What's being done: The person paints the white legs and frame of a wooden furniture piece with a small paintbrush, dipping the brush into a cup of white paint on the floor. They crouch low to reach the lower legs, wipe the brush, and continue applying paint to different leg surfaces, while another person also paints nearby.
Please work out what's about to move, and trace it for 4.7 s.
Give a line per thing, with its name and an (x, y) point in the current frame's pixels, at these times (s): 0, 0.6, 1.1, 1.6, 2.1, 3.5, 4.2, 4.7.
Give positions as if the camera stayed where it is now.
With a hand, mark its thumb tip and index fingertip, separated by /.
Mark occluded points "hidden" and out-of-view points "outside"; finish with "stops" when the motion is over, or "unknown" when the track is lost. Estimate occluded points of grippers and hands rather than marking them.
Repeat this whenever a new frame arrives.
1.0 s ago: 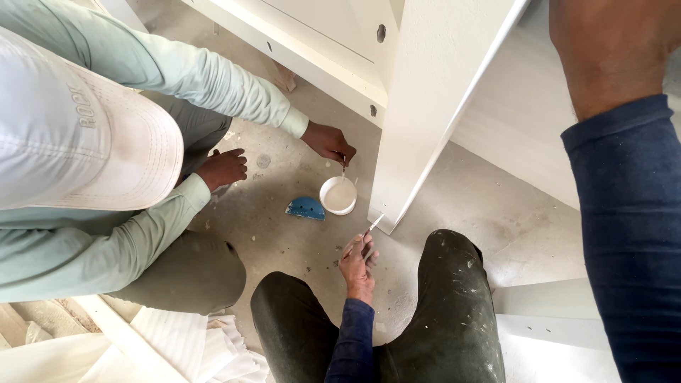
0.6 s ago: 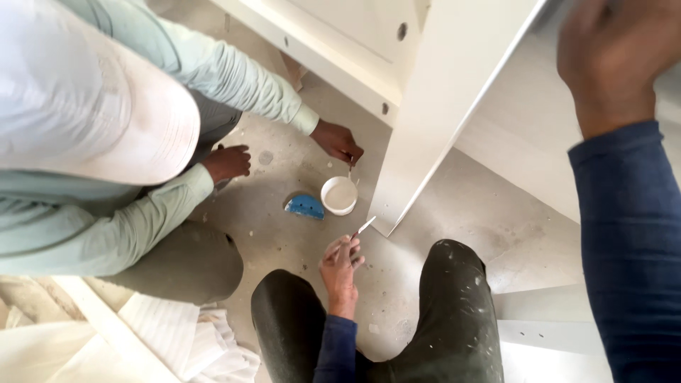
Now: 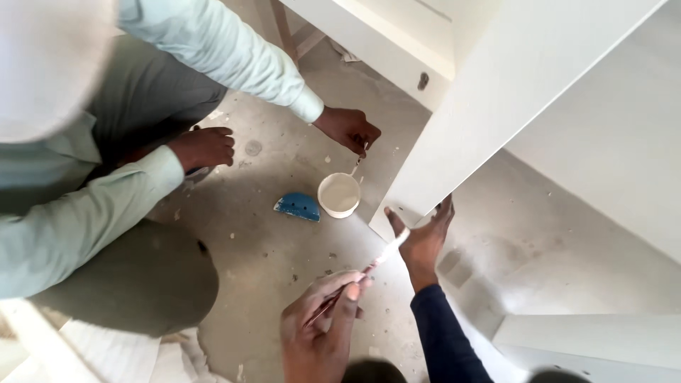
small red-handled paintbrush: (364, 273) (355, 257) (349, 261) (344, 253) (347, 251) (349, 237) (315, 234) (307, 224)
left hand: (352, 287)/(355, 273) (345, 273)/(347, 253) (337, 275)/(345, 258) (332, 264)/(341, 251) (335, 261)/(347, 250) (333, 253)/(337, 243) (292, 238)/(306, 238) (290, 230)/(302, 229)
right hand: (387, 213)/(452, 192) (396, 192)/(455, 168) (394, 189)/(448, 167) (381, 208)/(440, 174) (385, 205)/(443, 176) (388, 205)/(445, 180) (411, 298)/(409, 282) (429, 328)/(436, 319)

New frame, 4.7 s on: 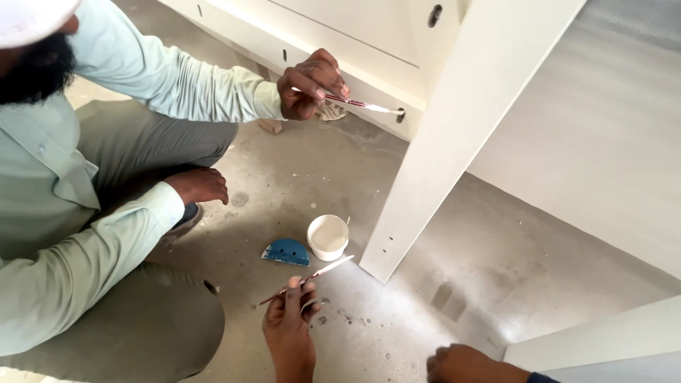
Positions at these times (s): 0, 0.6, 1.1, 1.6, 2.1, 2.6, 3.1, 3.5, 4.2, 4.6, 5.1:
small red-handled paintbrush: (308, 279) (316, 233) (313, 240) (316, 236) (299, 248) (396, 301) (449, 349) (411, 329) outside (456, 340) (451, 348)
left hand: (291, 285)/(302, 284) (317, 231)/(314, 230) (320, 235)/(314, 237) (312, 234)/(310, 239) (289, 257)/(294, 255) (376, 305)/(385, 303) (425, 353)/(435, 353) (391, 341)/(401, 338) outside (439, 370)/(448, 369) (436, 378)/(442, 373)
right hand: outside/(439, 378) outside outside outside outside outside outside outside outside outside (589, 354)/(599, 378)

